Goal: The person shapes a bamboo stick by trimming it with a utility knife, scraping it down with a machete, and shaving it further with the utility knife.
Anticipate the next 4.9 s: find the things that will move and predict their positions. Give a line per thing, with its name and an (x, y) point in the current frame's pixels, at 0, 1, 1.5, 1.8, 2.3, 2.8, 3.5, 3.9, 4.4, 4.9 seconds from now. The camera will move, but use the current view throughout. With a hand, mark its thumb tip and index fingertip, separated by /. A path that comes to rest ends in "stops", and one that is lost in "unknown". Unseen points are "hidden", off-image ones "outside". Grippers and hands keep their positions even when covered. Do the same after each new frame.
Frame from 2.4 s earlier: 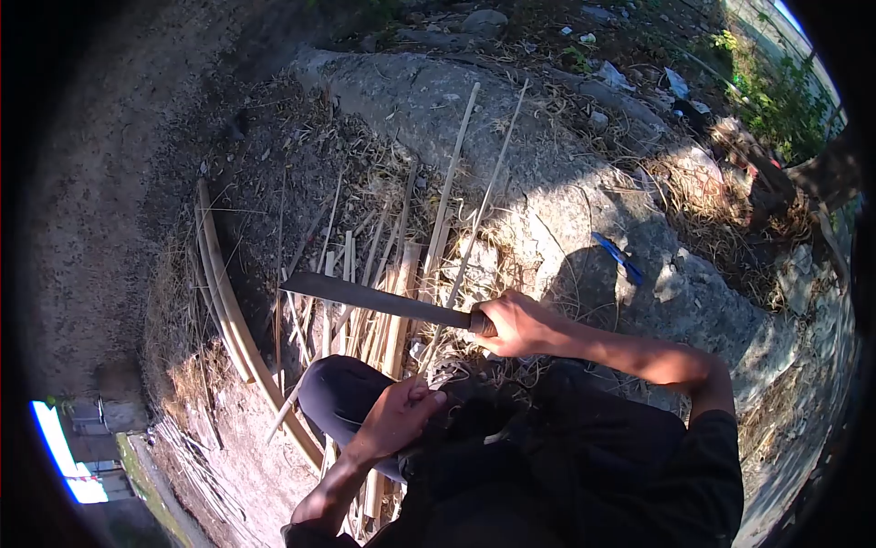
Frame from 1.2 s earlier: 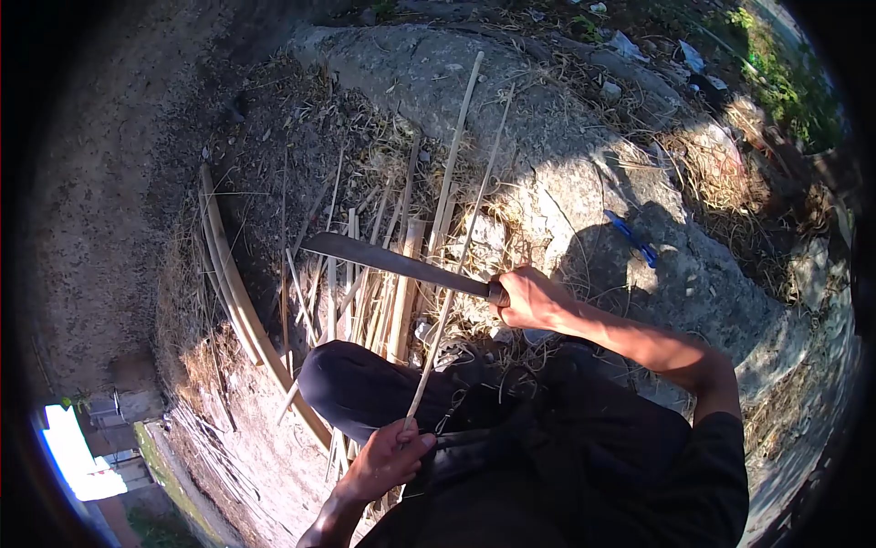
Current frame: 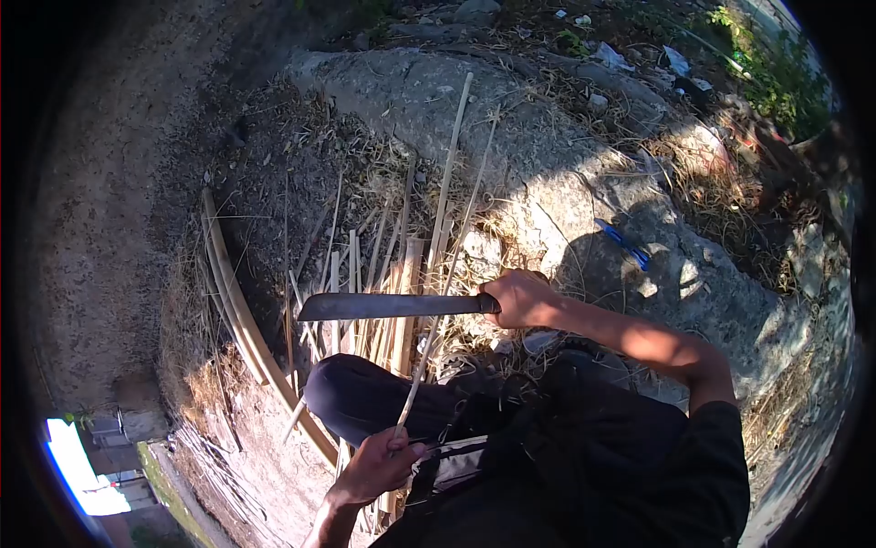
machete: (408, 306) (402, 295) (436, 293) (417, 329) (413, 320) (412, 309) (405, 281) (372, 297) (364, 298) (421, 316)
thin bamboo stick: (452, 271) (456, 230) (470, 234) (472, 229) (472, 228) (460, 223) (466, 233) (459, 257) (431, 252) (456, 236)
left hand: (424, 449)/(397, 456) (447, 353)/(449, 366) (471, 359)/(484, 366) (463, 352)/(480, 366) (454, 346)/(472, 366) (473, 355)/(443, 363) (457, 363)/(446, 398) (449, 392)/(465, 414) (424, 392)/(430, 401) (451, 354)/(466, 363)
right hand: (492, 310)/(495, 303) (487, 317)/(496, 310) (508, 324)/(517, 313) (501, 348)/(506, 336) (499, 346)/(501, 336) (502, 343)/(504, 334) (489, 321)/(481, 285) (463, 314)/(458, 285) (454, 295)/(427, 272) (506, 336)/(505, 324)

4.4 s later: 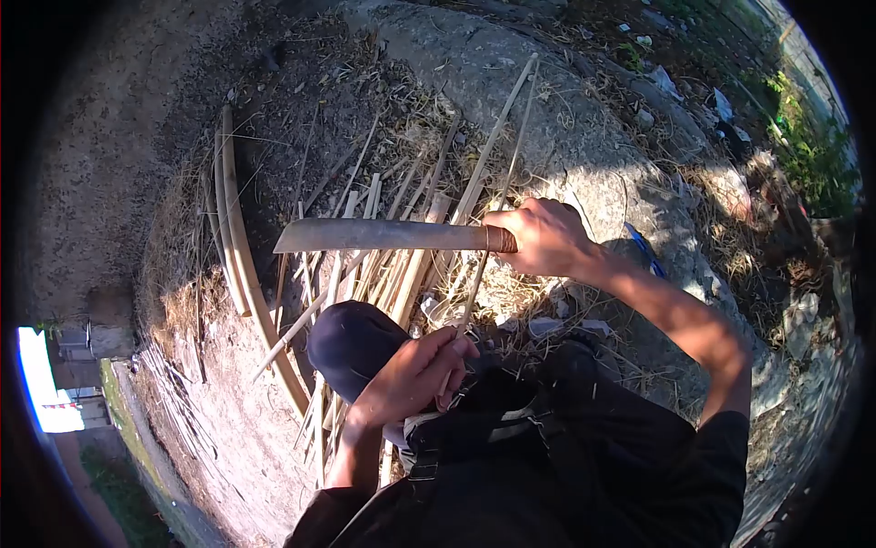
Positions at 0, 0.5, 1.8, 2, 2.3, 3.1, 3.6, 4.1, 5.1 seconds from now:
machete: (407, 234) (453, 270) (460, 246) (443, 280) (480, 228) (453, 275) (443, 279) (459, 255) (477, 216)
left hand: (463, 347)/(462, 358) (484, 314)/(496, 327) (516, 342)/(484, 335) (518, 340)/(488, 335) (511, 329)/(491, 339) (495, 316)/(501, 329) (491, 313)/(496, 329) (494, 320)/(496, 336) (491, 325)/(493, 343)
right hand: (503, 253)/(481, 222) (536, 308)/(538, 296) (528, 297)/(527, 287) (516, 317)/(521, 301) (540, 278)/(541, 271) (525, 310)/(525, 296) (519, 310)/(517, 294) (531, 285)/(530, 278) (541, 249)/(537, 232)

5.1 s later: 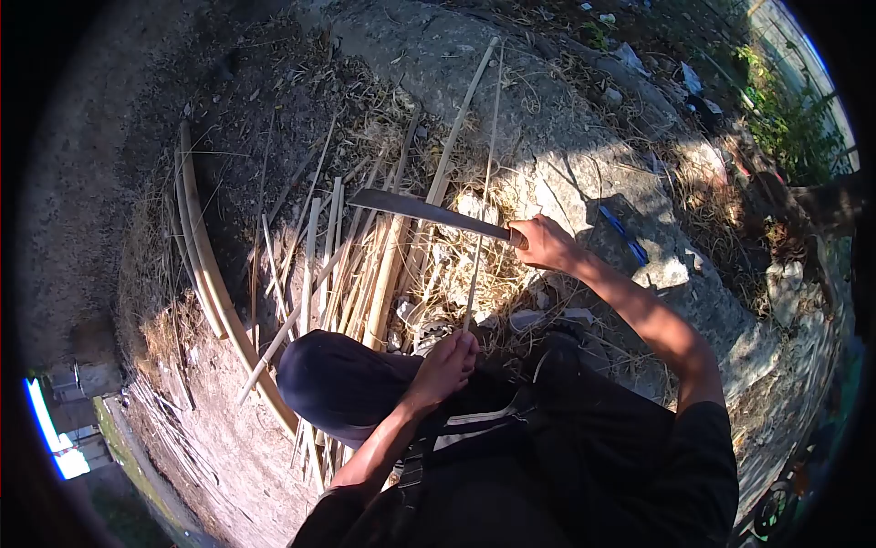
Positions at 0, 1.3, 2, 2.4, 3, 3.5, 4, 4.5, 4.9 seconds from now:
machete: (445, 216) (416, 299) (409, 296) (411, 288) (405, 297) (407, 282) (406, 299) (407, 295) (411, 283)
left hand: (471, 334)/(475, 351) (470, 321)/(481, 332) (469, 323)/(473, 334) (489, 345)/(466, 340) (484, 345)/(464, 343) (484, 347)/(461, 342) (485, 348)/(464, 346) (491, 347)/(461, 342) (494, 349)/(460, 345)
right hand: (516, 245)/(510, 227) (501, 316)/(494, 297) (490, 327)/(492, 309) (492, 319)/(489, 304) (491, 319)/(481, 300) (489, 315)/(483, 295) (492, 318)/(488, 301) (497, 319)/(487, 300) (496, 311)/(488, 295)

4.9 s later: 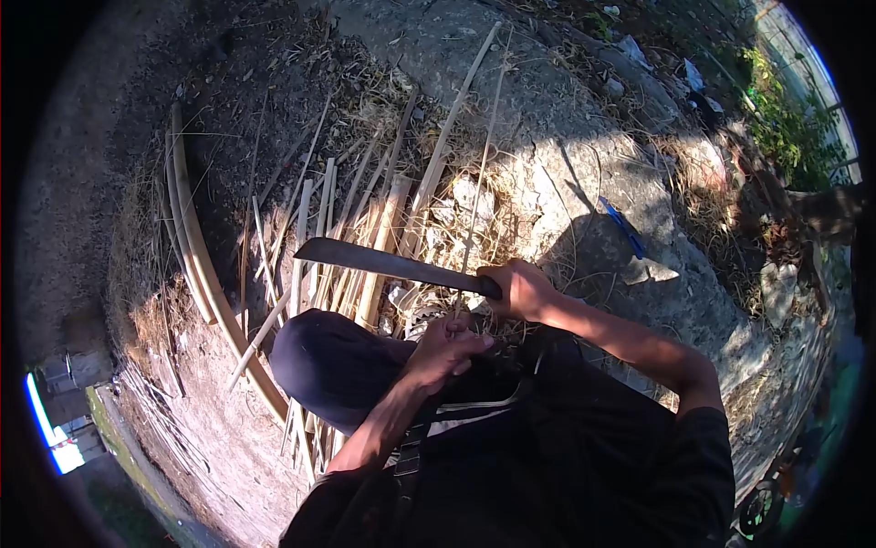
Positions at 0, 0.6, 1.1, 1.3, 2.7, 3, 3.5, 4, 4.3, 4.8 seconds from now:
machete: (405, 269) (412, 246) (412, 263) (432, 222) (411, 258) (417, 243) (416, 249) (416, 250) (433, 215) (443, 203)
left hand: (492, 340)/(456, 334) (491, 339)/(462, 342) (491, 342)/(459, 334) (492, 339)/(460, 332) (457, 304)/(466, 326) stops
right hand: (492, 300)/(484, 283) (493, 285)/(486, 265) (497, 287)/(495, 275) (508, 257)/(507, 251) (495, 282)/(489, 270) (499, 276)/(496, 265) (499, 273)/(495, 266) (500, 273)/(491, 259) (509, 242)/(499, 219) (516, 233)/(511, 208)

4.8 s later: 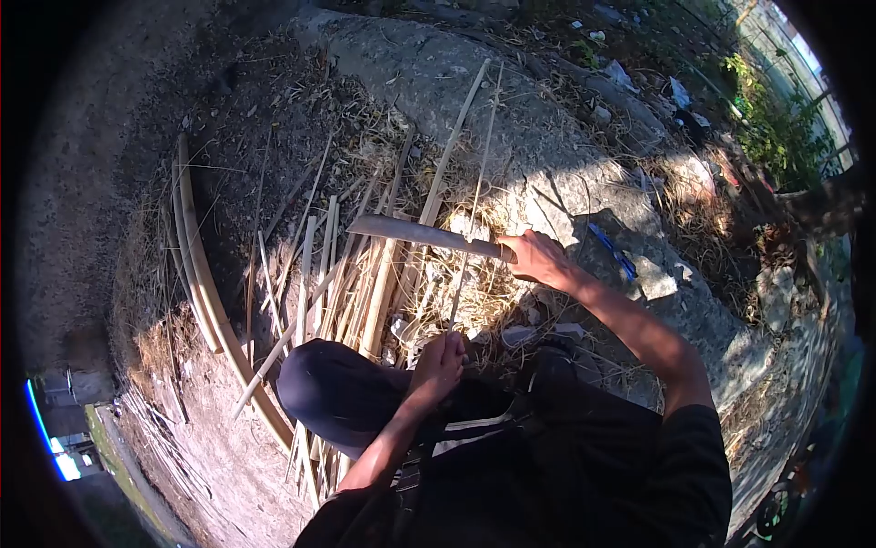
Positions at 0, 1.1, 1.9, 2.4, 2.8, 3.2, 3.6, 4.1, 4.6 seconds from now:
machete: (439, 238) (445, 221) (411, 266) (429, 264) (430, 270) (419, 286) (418, 285) (422, 270) (422, 283)
thin bamboo stick: (476, 200) (463, 235) (479, 199) (481, 187) stops
left hand: (457, 333)/(460, 354) (417, 387)/(421, 408) (445, 341)/(451, 361) (462, 310)/(470, 326) stops
right hand: (508, 263)/(503, 240) (518, 253)/(515, 245) (498, 295)/(497, 287) (506, 301)/(502, 282) (507, 291)/(501, 280) (499, 307)/(495, 296) (500, 301)/(493, 290) stops

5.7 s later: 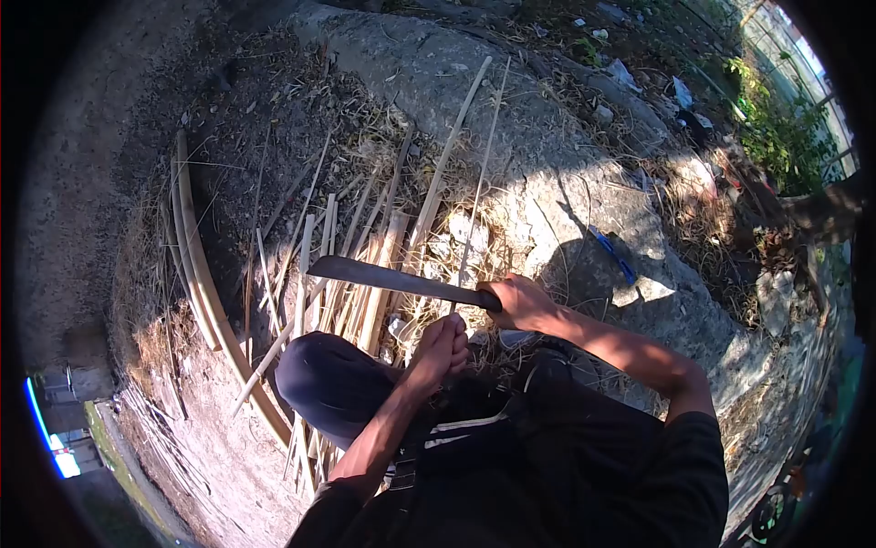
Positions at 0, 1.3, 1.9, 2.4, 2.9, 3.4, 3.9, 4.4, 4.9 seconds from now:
machete: (411, 284) (453, 220) (440, 229) (448, 211) (459, 200) (476, 191) (502, 168) (419, 241) (435, 234)
thin bamboo stick: (479, 189) (483, 193) (480, 199) (479, 208) (469, 223) (467, 235) (454, 253) (456, 230) (486, 176)
left hand: (454, 313)/(459, 333) (459, 321)/(461, 336) (450, 337)/(450, 357) (442, 360)/(443, 379) (422, 383)/(421, 403) (412, 404)/(411, 425) (385, 432)/(381, 450) (390, 404)/(398, 424) (455, 301)/(465, 315)
right hand: (494, 307)/(489, 301) (514, 258)/(513, 244) (520, 260)/(512, 253) (516, 249)/(510, 232) (521, 240)/(516, 224) (538, 226)/(538, 223) (554, 199)/(552, 199) (501, 269)/(500, 264) (504, 268)/(510, 264)

